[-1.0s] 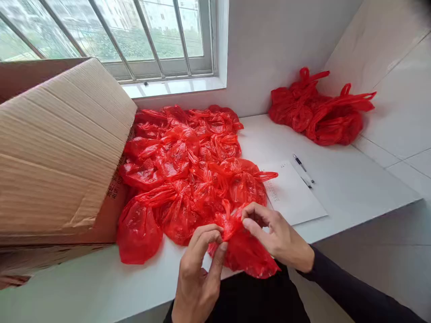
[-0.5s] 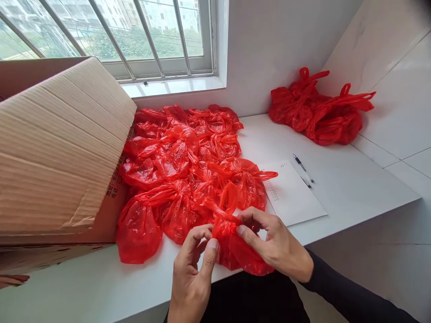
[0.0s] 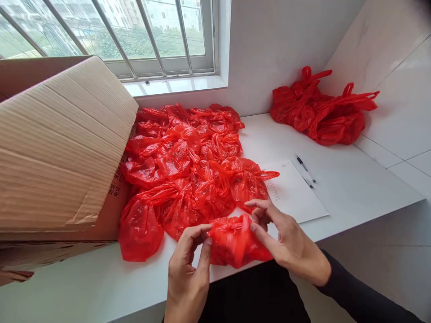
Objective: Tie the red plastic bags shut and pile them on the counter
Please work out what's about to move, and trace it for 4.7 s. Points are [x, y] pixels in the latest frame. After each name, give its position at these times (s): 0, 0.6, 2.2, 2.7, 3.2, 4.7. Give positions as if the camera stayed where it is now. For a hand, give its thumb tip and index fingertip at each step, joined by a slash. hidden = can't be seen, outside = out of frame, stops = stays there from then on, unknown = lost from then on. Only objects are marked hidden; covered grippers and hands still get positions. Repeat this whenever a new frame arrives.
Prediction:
red plastic bag of candy: [237, 240] [232, 233] [238, 238] [245, 245] [241, 240] [244, 238]
left hand: [209, 241]/[206, 232] [192, 233]/[191, 232] [196, 242]/[185, 244] [223, 269]/[219, 270] [228, 254]/[195, 226] [237, 259]/[186, 231]
right hand: [255, 226]/[248, 207] [275, 204]/[273, 208] [289, 252]/[274, 265] [256, 241]/[248, 251] [256, 223]/[262, 235] [261, 234]/[262, 236]

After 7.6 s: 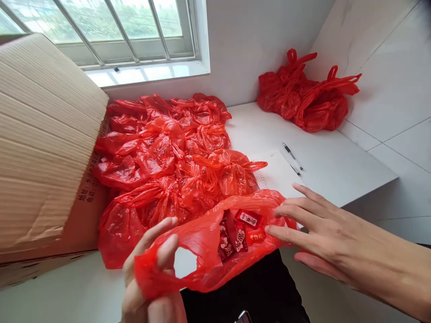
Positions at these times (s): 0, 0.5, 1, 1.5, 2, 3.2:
red plastic bag of candy: [232, 238] [243, 256] [263, 290] [248, 266] [246, 261] [231, 248]

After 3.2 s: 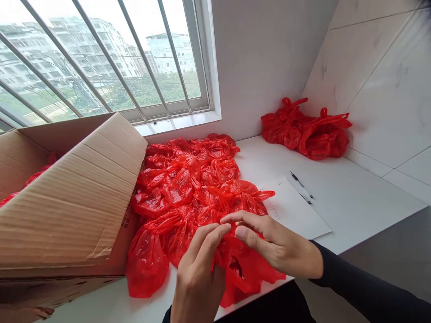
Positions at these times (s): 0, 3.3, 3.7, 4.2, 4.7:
left hand: [214, 251]/[234, 230] [242, 320]/[241, 273] [252, 286]/[253, 256] [252, 280]/[252, 251] [235, 284]/[248, 291]
right hand: [237, 237]/[223, 226] [262, 221]/[266, 229] [261, 270]/[246, 244] [259, 266]/[246, 240] [269, 246]/[259, 231]

